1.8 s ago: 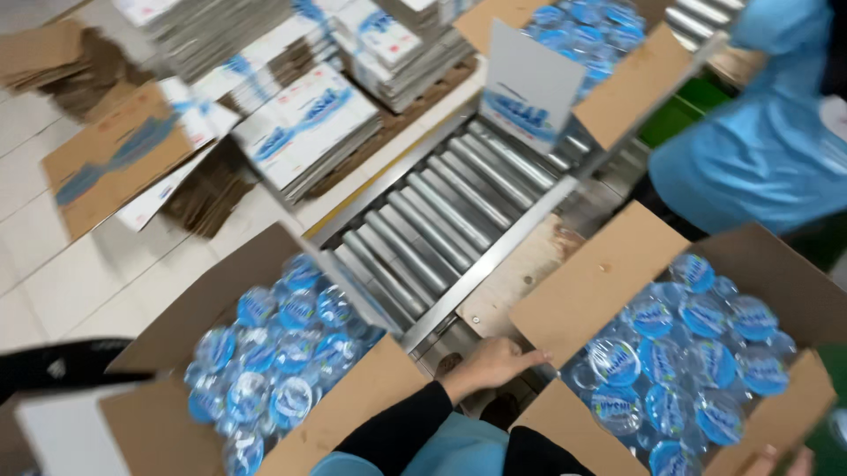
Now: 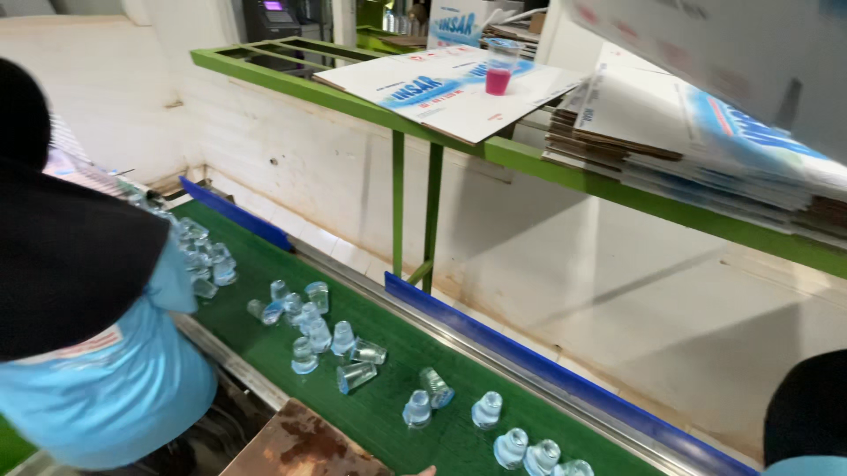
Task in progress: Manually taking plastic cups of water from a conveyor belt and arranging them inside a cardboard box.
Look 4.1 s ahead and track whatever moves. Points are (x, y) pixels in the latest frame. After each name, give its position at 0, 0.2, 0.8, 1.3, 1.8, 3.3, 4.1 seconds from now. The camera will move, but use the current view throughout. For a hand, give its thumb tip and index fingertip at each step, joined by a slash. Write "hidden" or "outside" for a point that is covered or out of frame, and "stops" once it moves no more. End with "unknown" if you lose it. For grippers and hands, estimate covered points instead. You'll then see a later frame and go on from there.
white INSAR carton with brown interior: (728, 59) (623, 151) outside outside outside outside outside
handful of sealed water cups: hidden hidden hidden hidden hidden (522, 457) (436, 421)

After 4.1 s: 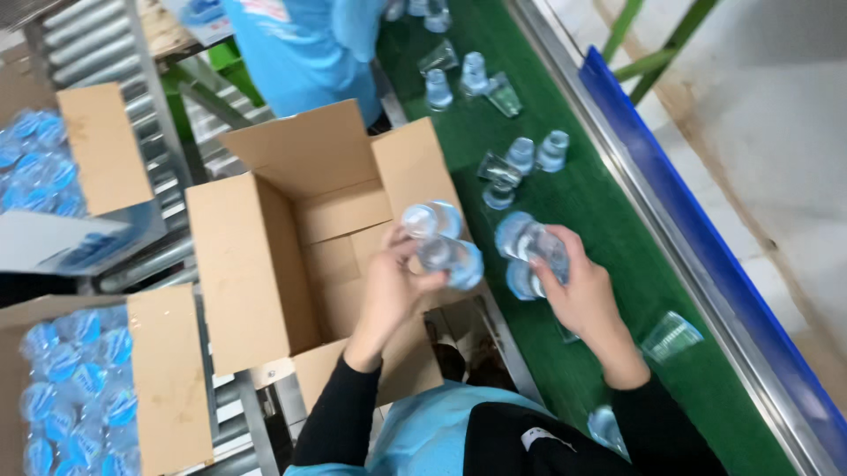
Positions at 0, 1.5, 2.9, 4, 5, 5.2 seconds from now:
handful of sealed water cups: (439, 245) (334, 226) (334, 226) (334, 226) hidden hidden
handful of sealed water cups: hidden (549, 278) (332, 263) hidden hidden hidden
handful of sealed water cups: hidden (658, 411) (373, 279) hidden hidden hidden
handful of sealed water cups: hidden hidden (543, 245) (394, 303) hidden hidden
handful of sealed water cups: hidden hidden (587, 296) (588, 259) hidden hidden
handful of sealed water cups: hidden hidden hidden hidden (610, 288) (631, 332)
handful of sealed water cups: hidden hidden hidden hidden (605, 320) (670, 389)
left hand: (457, 286)/(441, 250) (566, 302)/(560, 292) (522, 304)/(528, 295) (434, 341)/(412, 315) (591, 315)/(589, 294) (618, 307)/(595, 326)
right hand: (535, 275)/(548, 237) (646, 397)/(654, 395) (607, 293)/(602, 299) (591, 277)/(610, 277) (589, 353)/(636, 313) (632, 404)/(681, 396)

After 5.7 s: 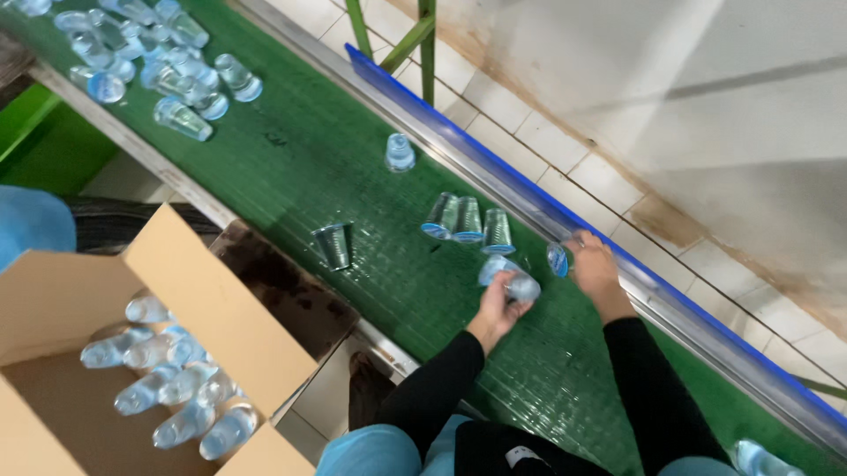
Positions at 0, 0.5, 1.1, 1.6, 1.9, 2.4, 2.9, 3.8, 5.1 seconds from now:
handful of sealed water cups: (510, 280) (70, 338) (141, 310) (57, 424) (57, 424) (57, 424) hidden hidden hidden
handful of sealed water cups: (564, 257) (429, 285) (194, 288) hidden hidden hidden hidden hidden hidden
handful of sealed water cups: hidden hidden (432, 251) (432, 251) (399, 282) (464, 265) (122, 381) hidden hidden
handful of sealed water cups: hidden (280, 329) (280, 329) (450, 372) (524, 365) (507, 311) (42, 461) hidden hidden
handful of sealed water cups: hidden hidden hidden hidden hidden hidden hidden (435, 337) outside
handful of sealed water cups: hidden hidden hidden hidden hidden hidden hidden (480, 308) outside
left hand: (515, 273)/(521, 278) (181, 336)/(69, 337) (214, 329)/(190, 315) (478, 275)/(484, 282) (406, 276)/(404, 280) (481, 264)/(477, 254) (219, 370)/(164, 367) (448, 340)/(424, 346) outside
right hand: (563, 274)/(559, 249) (442, 336)/(432, 288) (267, 287)/(244, 253) (449, 374)/(445, 352) (531, 382)/(531, 344) (512, 338)/(518, 309) (200, 390)/(207, 355) (468, 332)/(493, 295) outside/(172, 453)

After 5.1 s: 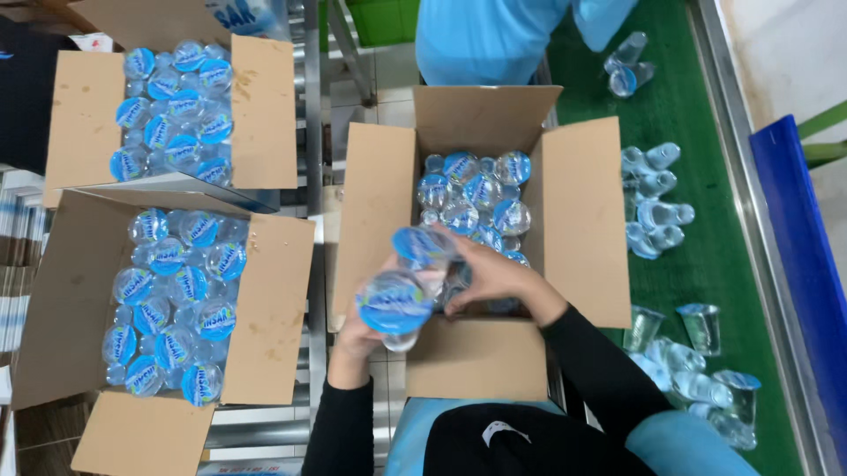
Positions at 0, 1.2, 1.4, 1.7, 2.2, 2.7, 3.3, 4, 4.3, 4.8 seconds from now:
handful of sealed water cups: hidden (631, 333) (620, 311) (716, 392) (451, 178) (481, 201) (481, 201) hidden hidden hidden
handful of sealed water cups: hidden (712, 323) (728, 350) (741, 333) (493, 168) (527, 195) (527, 195) hidden hidden hidden
handful of sealed water cups: hidden (699, 179) (699, 179) (699, 179) (699, 179) (699, 179) (678, 316) (445, 250) stops
handful of sealed water cups: hidden hidden hidden hidden (710, 370) (710, 370) (719, 473) (495, 242) (508, 253) (508, 253)
handful of sealed water cups: hidden hidden hidden hidden hidden hidden hidden (710, 364) (710, 364) (703, 424)
left hand: (413, 346)/(448, 288) (631, 361)/(639, 354) (594, 338)/(613, 338) (659, 413)/(687, 391) (475, 215)/(456, 183) (666, 427)/(680, 355) (685, 352)/(660, 339) (467, 283)/(446, 265) (500, 303)/(471, 256) (697, 301)/(650, 247)
right hand: (452, 322)/(445, 242) (665, 325)/(684, 303) (682, 343)/(700, 328) (732, 343)/(762, 326) (492, 204)/(492, 165) (750, 443)/(771, 434) outside (506, 260)/(508, 233) (563, 294)/(560, 267) (670, 431)/(686, 414)

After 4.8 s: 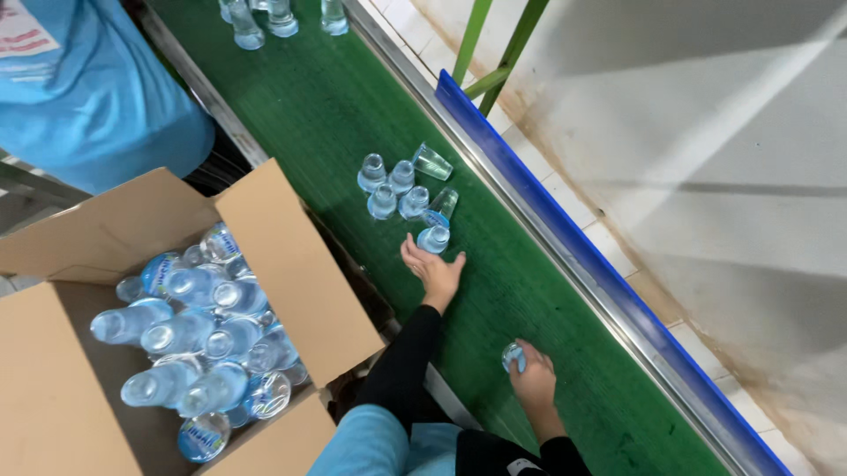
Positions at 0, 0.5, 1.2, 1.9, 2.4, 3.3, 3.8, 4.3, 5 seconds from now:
handful of sealed water cups: (421, 225) (426, 232) outside outside (251, 468) hidden hidden hidden hidden
handful of sealed water cups: (515, 357) (508, 305) (81, 308) outside hidden hidden hidden hidden hidden
handful of sealed water cups: hidden hidden hidden (514, 306) (514, 306) (570, 387) (79, 321) (110, 272) (78, 279)
handful of sealed water cups: hidden hidden hidden hidden (592, 346) (602, 382) (444, 313) (88, 281) (196, 259)
left hand: (466, 256)/(407, 234) (448, 260)/(432, 240) outside outside (385, 420)/(385, 390) (584, 385)/(578, 388) (204, 321)/(52, 323) (181, 306)/(114, 304) (215, 296)/(178, 235)
right hand: (516, 363)/(519, 340) (503, 303)/(506, 288) (245, 238)/(212, 194) (274, 421)/(262, 396) (458, 345)/(458, 339) (586, 409)/(588, 388) (439, 357)/(427, 287) (153, 308)/(173, 234) (248, 286)/(243, 238)

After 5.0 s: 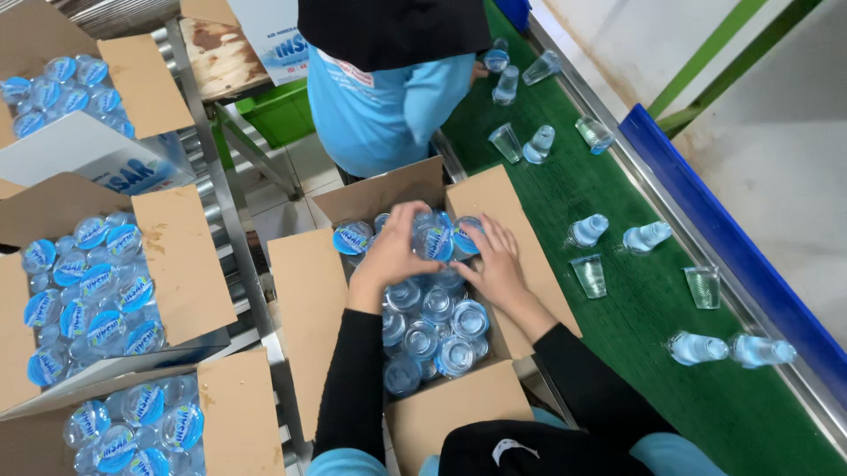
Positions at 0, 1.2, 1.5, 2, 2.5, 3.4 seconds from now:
handful of sealed water cups: (447, 238) (484, 231) (484, 231) (484, 231) hidden hidden
handful of sealed water cups: hidden (676, 326) (679, 349) (674, 328) (363, 297) hidden
handful of sealed water cups: hidden (682, 400) (722, 471) (762, 440) (477, 261) hidden
left hand: (438, 272)/(425, 220) (675, 318)/(638, 319) (690, 341)/(687, 347) (697, 384)/(678, 341) (408, 335)/(363, 295) (649, 390)/(643, 384)
right hand: (456, 272)/(463, 232) (664, 387)/(684, 387) (709, 458)/(710, 459) (725, 445)/(761, 455) (491, 324)/(476, 275) (667, 436)/(703, 415)

